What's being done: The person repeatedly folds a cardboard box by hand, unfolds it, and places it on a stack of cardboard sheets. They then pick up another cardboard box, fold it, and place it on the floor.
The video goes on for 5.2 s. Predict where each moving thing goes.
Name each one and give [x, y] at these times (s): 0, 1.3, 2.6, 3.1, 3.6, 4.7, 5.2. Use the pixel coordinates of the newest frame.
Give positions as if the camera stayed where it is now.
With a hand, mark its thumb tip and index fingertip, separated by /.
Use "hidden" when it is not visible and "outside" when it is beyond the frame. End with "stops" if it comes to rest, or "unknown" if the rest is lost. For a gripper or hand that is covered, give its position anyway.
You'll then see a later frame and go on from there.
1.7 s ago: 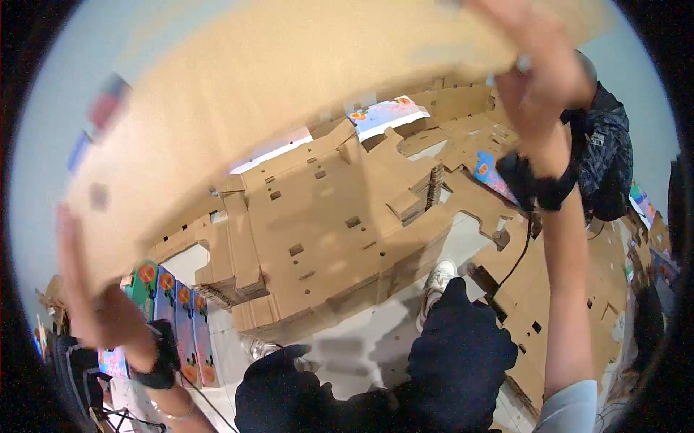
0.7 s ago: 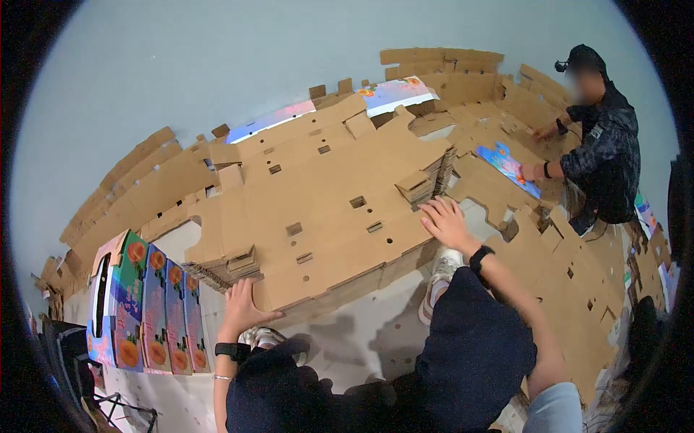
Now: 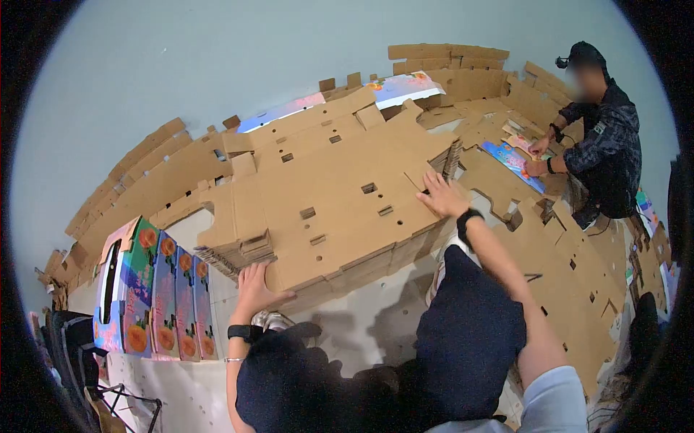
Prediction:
flattened brown die-cut cardboard box: [325, 182] [326, 149] stops
colorful peach-print cardboard box: [123, 287] [223, 177] [356, 212] [359, 213] [359, 214] [322, 227] [325, 232]
left hand: [293, 296]/[269, 262] [198, 248]/[168, 223] [331, 276]/[330, 265] [353, 280]/[343, 272] [329, 241]/[314, 235] [301, 244]/[306, 240] [342, 236]/[352, 205]
right hand: [418, 195]/[426, 174] [348, 361]/[347, 355] [408, 233]/[399, 212] [405, 235]/[401, 216] [381, 317]/[372, 297] [361, 297]/[340, 258] [414, 206]/[389, 188]

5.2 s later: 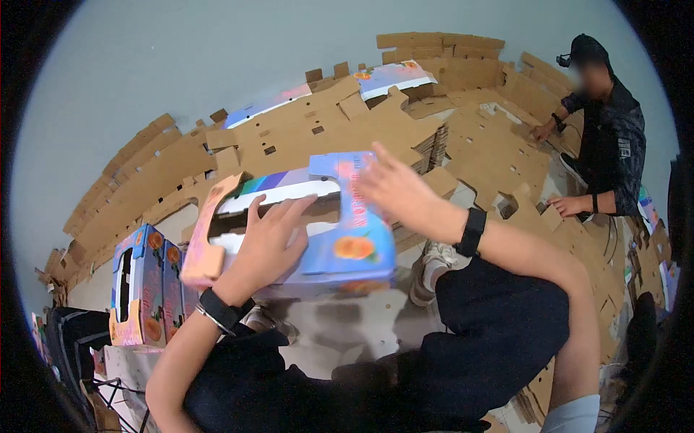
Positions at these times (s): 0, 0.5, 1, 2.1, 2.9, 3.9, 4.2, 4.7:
colorful peach-print cardboard box: [287, 225] [305, 230] [308, 231] [307, 220] [313, 231] [297, 224] [301, 222] [306, 212]
left hand: [301, 229]/[312, 198] [315, 272]/[304, 238] [310, 281]/[302, 258] [314, 279]/[293, 265] [268, 311]/[266, 284] [240, 304]/[223, 301] [235, 303]/[219, 301] [227, 305]/[235, 289]
right hand: [385, 198]/[358, 179] [344, 293]/[337, 267] [360, 279]/[350, 258] [336, 258]/[305, 220] [419, 220]/[406, 194] [440, 223]/[440, 206] [440, 242]/[440, 227] [450, 237]/[442, 229]

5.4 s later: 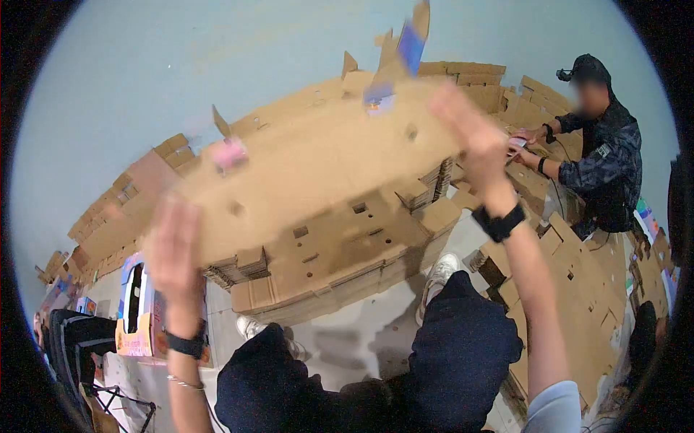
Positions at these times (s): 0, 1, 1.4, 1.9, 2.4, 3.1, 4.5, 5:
colorful peach-print cardboard box: [309, 162] [322, 201] stops
colorful peach-print cardboard box: [138, 305] [138, 305] [138, 305] [138, 305] [138, 305] [138, 305] [148, 298] [155, 303]
left hand: [188, 240]/[193, 210] [280, 310]/[260, 280] [275, 316]/[259, 278] [238, 295]/[243, 295] [232, 300]/[243, 299] [231, 294]/[248, 291] [130, 313]/[121, 311] [171, 342]/[158, 336]
right hand: [458, 123]/[433, 96] [435, 243]/[418, 211] [426, 226]/[422, 201] [452, 206]/[444, 216] [452, 205]/[453, 209] [459, 209]/[447, 212] [356, 363]/[363, 356] [354, 359]/[361, 347]

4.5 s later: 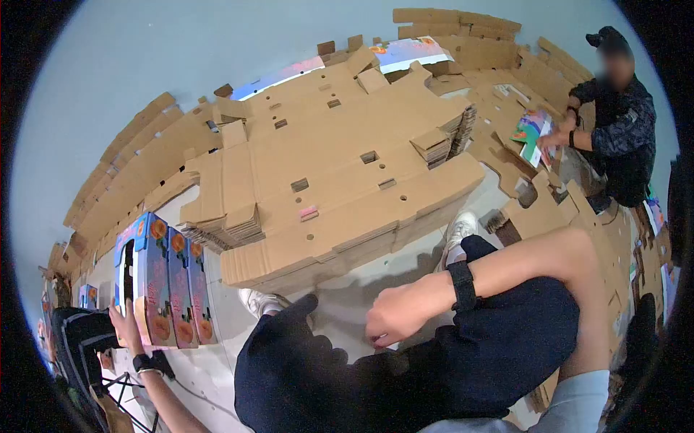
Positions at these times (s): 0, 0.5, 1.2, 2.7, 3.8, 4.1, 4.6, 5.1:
colorful peach-print cardboard box: [142, 278] [148, 284] [147, 274] [329, 205] [331, 215] stops
left hand: [124, 300]/[116, 299] [169, 327]/[154, 322] [142, 301]/[146, 320] [336, 272]/[318, 272] [334, 264]/[315, 265] [319, 262]/[306, 266] [312, 261]/[301, 264] [306, 261]/[293, 265]
right hand: [377, 346]/[384, 336] [375, 340]/[381, 325] [390, 333]/[395, 319] [375, 286]/[367, 248] [364, 270]/[367, 268] [361, 271]/[362, 267] [350, 274]/[368, 281] [357, 288]/[380, 276]

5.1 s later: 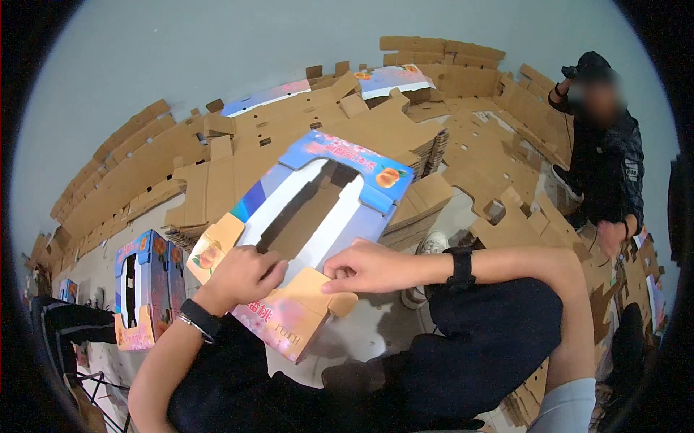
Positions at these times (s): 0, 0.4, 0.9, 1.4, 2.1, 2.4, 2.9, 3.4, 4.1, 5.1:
colorful peach-print cardboard box: [306, 229] [258, 217] [274, 224] [294, 227] [298, 231] [310, 222] [312, 220] [295, 248] [296, 239] [269, 188]
left hand: [284, 270]/[272, 272] [243, 227]/[235, 244] [295, 246]/[292, 253] [286, 257]/[287, 238] [308, 254]/[304, 222] [299, 286]/[296, 229] [303, 288]/[302, 227] [304, 268]/[289, 239] [299, 267]/[287, 275] [265, 194]/[258, 215]
right hand: [326, 293]/[345, 285] [326, 267]/[318, 242] [333, 295]/[303, 260] [343, 286]/[309, 245] [377, 220]/[352, 205] [350, 264]/[333, 248] [360, 256]/[359, 245] [362, 213]/[354, 189] [321, 311]/[317, 298] [325, 329]/[331, 317]

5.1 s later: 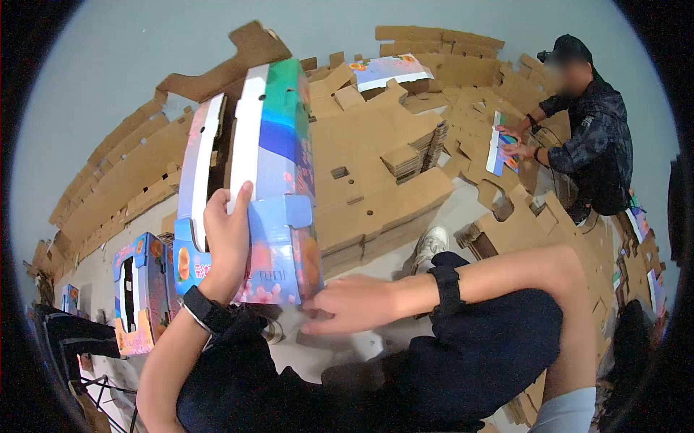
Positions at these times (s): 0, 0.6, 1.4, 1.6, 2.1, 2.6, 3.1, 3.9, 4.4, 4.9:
colorful peach-print cardboard box: [249, 179] [201, 157] [250, 221] [250, 221] [257, 223] [268, 223] [274, 223] [270, 228] [266, 229] [263, 233]
left hand: [245, 185]/[239, 209] [197, 145]/[199, 170] [230, 229]/[231, 234] [232, 228]/[230, 229] [262, 224]/[254, 225] [273, 244]/[263, 243] [268, 241]/[254, 250] [271, 244]/[256, 254] [267, 244]/[253, 253] [260, 243]/[245, 251]
right hand: [313, 333]/[321, 319] [303, 328]/[275, 279] [305, 305]/[271, 275] [298, 286]/[260, 250] [356, 219]/[333, 197] [311, 286]/[291, 270] [328, 288]/[311, 279] [330, 285]/[315, 281] [323, 289]/[314, 284] [321, 275]/[328, 252]

